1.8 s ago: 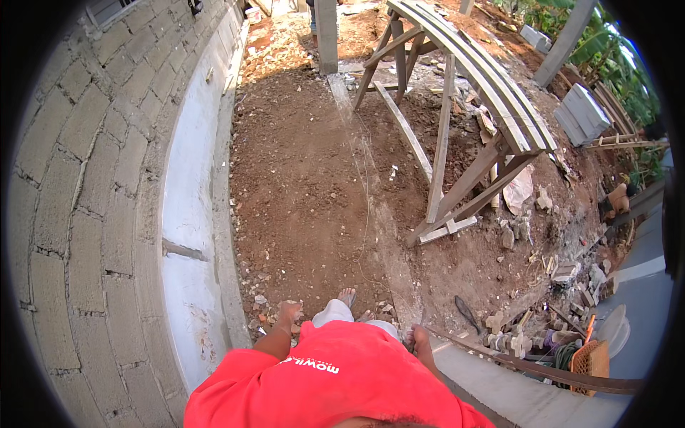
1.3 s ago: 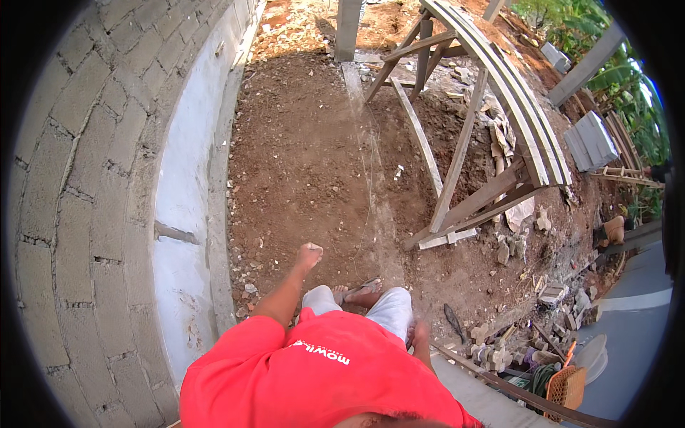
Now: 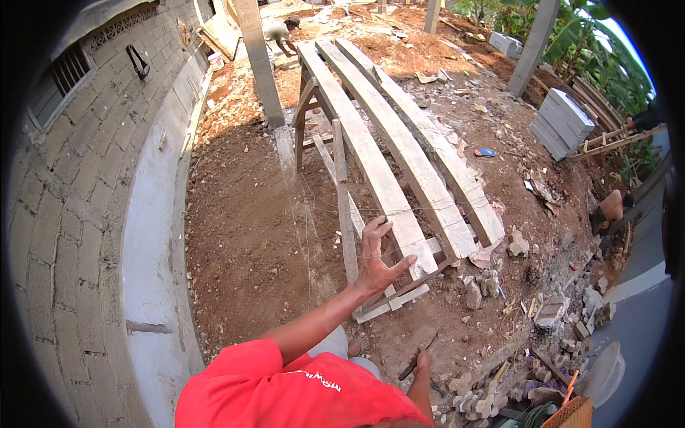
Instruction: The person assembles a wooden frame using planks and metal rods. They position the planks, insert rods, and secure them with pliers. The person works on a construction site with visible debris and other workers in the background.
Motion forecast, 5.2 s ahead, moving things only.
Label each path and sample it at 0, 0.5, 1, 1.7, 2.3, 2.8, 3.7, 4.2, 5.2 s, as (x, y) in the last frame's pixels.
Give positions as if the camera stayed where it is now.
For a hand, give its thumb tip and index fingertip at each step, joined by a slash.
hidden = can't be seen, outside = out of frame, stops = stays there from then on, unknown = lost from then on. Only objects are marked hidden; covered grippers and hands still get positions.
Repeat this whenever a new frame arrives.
dark metal pliers: (420, 357) (463, 327) (525, 213) (484, 196) (483, 196) (481, 199) (501, 211) (503, 264) (504, 288)
thin tie wire: (420, 209) (420, 209) (420, 209) (420, 209) (420, 209) (420, 209) (405, 197) (447, 219) (469, 239)
left hand: (414, 259)/(391, 224) (417, 260)/(394, 227) (408, 255)/(385, 226) (368, 257)/(363, 239) (380, 236)/(362, 215) (378, 211)/(370, 200) (429, 215)/(412, 204) (462, 214)/(469, 211) (484, 247)/(493, 261)
right hand: (421, 345)/(416, 349) (481, 309)/(471, 315) (519, 206)/(512, 211) (485, 199)/(482, 199) (482, 198)/(483, 188) (478, 204)/(483, 198) (499, 213)/(500, 212) (500, 269)/(500, 261) (502, 297)/(491, 289)

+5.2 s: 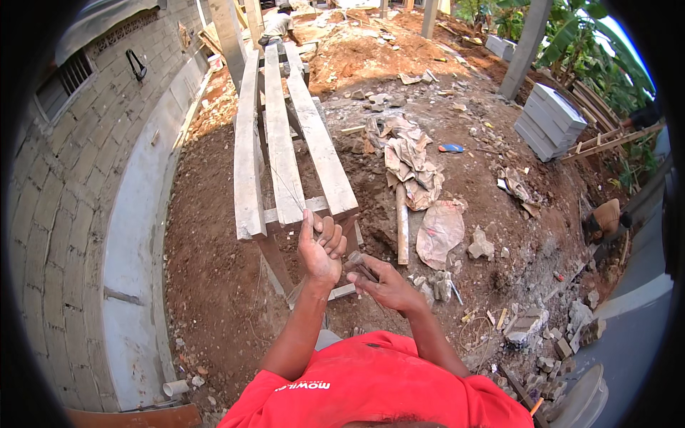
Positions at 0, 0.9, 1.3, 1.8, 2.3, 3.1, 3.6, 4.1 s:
dark metal pliers: (362, 270) (353, 275) (356, 271) (362, 273) (364, 267) (370, 260) (382, 251) (384, 251)
thin tie wire: (300, 205) (303, 230) (323, 242) (320, 241) (338, 245) hidden hidden hidden
left hand: (304, 211)/(317, 228) (292, 216)/(293, 204) (308, 222)/(311, 214) (299, 217)/(306, 207) (326, 230)/(329, 214) (354, 244)/(356, 227) (357, 239)/(359, 230) (347, 253)/(359, 239)
right hand: (350, 277)/(348, 270) (338, 282)/(334, 278) (340, 274)/(340, 271) (344, 275)/(340, 271) (346, 269)/(344, 264) (357, 262)/(354, 255) (368, 251)/(363, 247) (367, 253)/(361, 249)

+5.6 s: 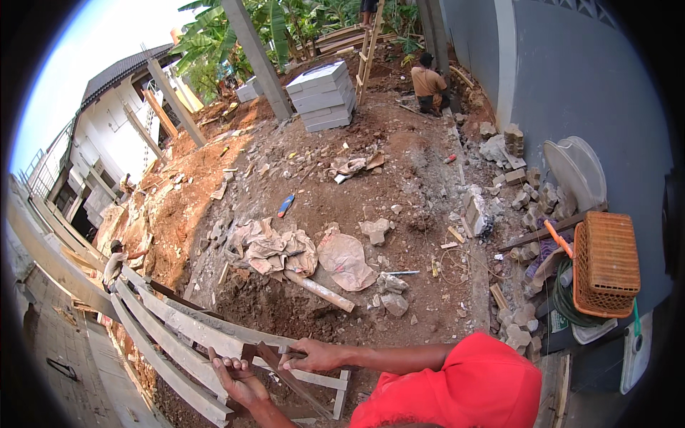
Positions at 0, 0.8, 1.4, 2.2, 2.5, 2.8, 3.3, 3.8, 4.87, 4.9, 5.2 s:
wooden trestle with three top planks: (166, 342) (166, 342) (166, 342) (166, 342) (166, 342) (166, 342) (166, 342) (166, 342) (178, 350) stops
dark metal pliers: (295, 354) (300, 327) (309, 327) (314, 363) (320, 343) (324, 351) (325, 364) (329, 333) (304, 330) (306, 331) (312, 325)
thin tie wire: hidden hidden hidden (270, 348) (274, 353) (266, 351) (267, 364) hidden hidden hidden hidden
left hand: (215, 363)/(209, 350) (214, 342)/(209, 326) (233, 326)/(233, 312) (245, 336)/(248, 325) (239, 361)/(238, 353) (239, 348)/(238, 338) (235, 360)/(236, 353) outside (255, 400)/(220, 407) (257, 399)/(220, 407) (256, 399)/(214, 405)
right hand: (284, 370)/(280, 368) (282, 336)/(286, 340) (290, 333)/(290, 338) (307, 374)/(311, 377) (298, 340)/(300, 343) (298, 354)/(299, 355) (309, 374)/(310, 377) (302, 311)/(308, 319) (274, 300)/(271, 304) (274, 300)/(271, 304) (282, 298)/(282, 305)

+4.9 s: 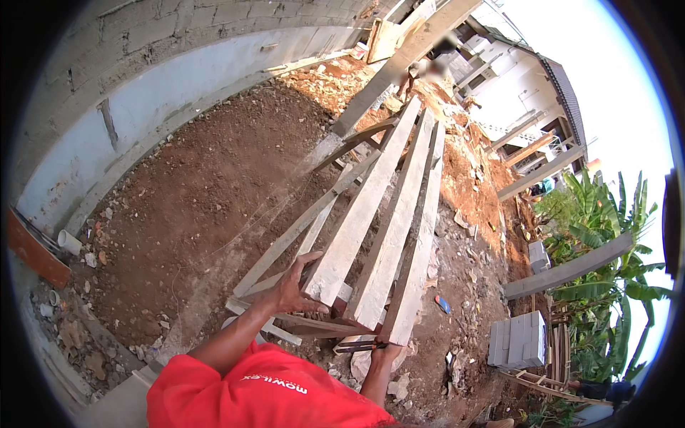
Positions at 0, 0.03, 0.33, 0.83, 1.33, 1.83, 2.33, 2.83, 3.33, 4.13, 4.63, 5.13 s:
wooden trestle with three top planks: (394, 219) (394, 218) (395, 216) (395, 213) (385, 205) (384, 196) (384, 198) (372, 194) (372, 197) (358, 210) (337, 201) (325, 212)
dark metal pliers: (362, 346) (361, 346) (360, 348) (325, 355) (284, 347) (275, 336) (274, 331) (269, 320) (264, 320) hidden hidden hidden
left hand: (325, 313)/(315, 250) (325, 314)/(315, 251) (326, 314)/(321, 245) (322, 313)/(318, 249) (328, 280)/(319, 259) (325, 271)/(320, 273) (326, 274)/(318, 273) (304, 275)/(305, 263) (314, 284)/(307, 281) (317, 283)/(311, 281) (318, 273)/(316, 272) (313, 277)/(305, 277)
right hand: (401, 328)/(397, 322) (400, 327)/(396, 321) (395, 328)/(387, 324) (358, 333)/(350, 333) (311, 335)/(309, 334) (307, 327)/(303, 325) (303, 325)/(302, 324) (298, 323)/(298, 317) (300, 324)/(298, 317) (294, 321)/(290, 315) (281, 325)/(278, 319) (276, 310)/(269, 305)

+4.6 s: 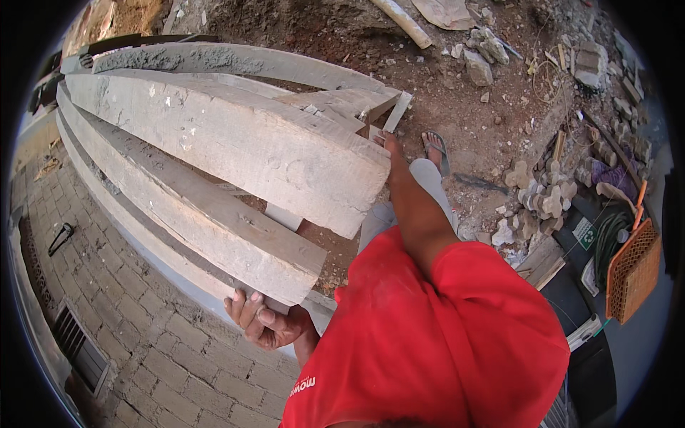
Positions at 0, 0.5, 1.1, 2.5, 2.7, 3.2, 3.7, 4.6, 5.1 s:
wooden trestle with three top planks: (182, 187) (207, 178) (226, 92) (69, 95) (66, 81) (67, 57) hidden hidden hidden
dark metal pliers: hidden hidden hidden (297, 114) (259, 110) (192, 77) (152, 61) (111, 61) (99, 60)
left hand: (262, 315)/(263, 307) (270, 308)/(275, 304) (300, 297)/(282, 300) (35, 251)/(42, 242) unknown
right hand: (385, 131)/(378, 132) (363, 143)/(359, 148) (366, 143)/(362, 150) (270, 64)/(268, 78) (230, 54)/(232, 65) (178, 26)/(187, 33) (134, 30)/(140, 34) (102, 40)/(105, 44) (92, 42)/(95, 45)

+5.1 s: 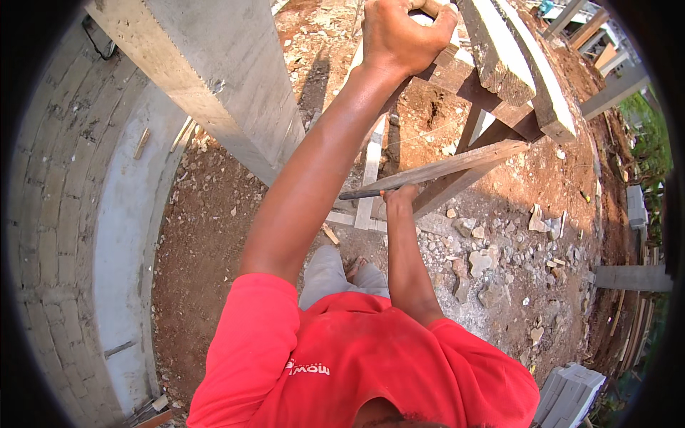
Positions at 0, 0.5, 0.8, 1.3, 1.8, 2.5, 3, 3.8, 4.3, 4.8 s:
wooden trestle with three top planks: (471, 80) (451, 21) outside outside outside outside outside outside outside outside
dark metal pliers: (362, 194) (379, 124) (377, 82) (384, 50) (406, 25) outside outside outside outside outside
left hand: (447, 10)/(443, 26) outside outside outside outside outside outside outside outside outside
right hand: (417, 173)/(406, 169) (426, 106)/(416, 106) (419, 64)/(412, 65) (419, 39)/(410, 41) (428, 14)/(421, 16) outside outside outside outside outside

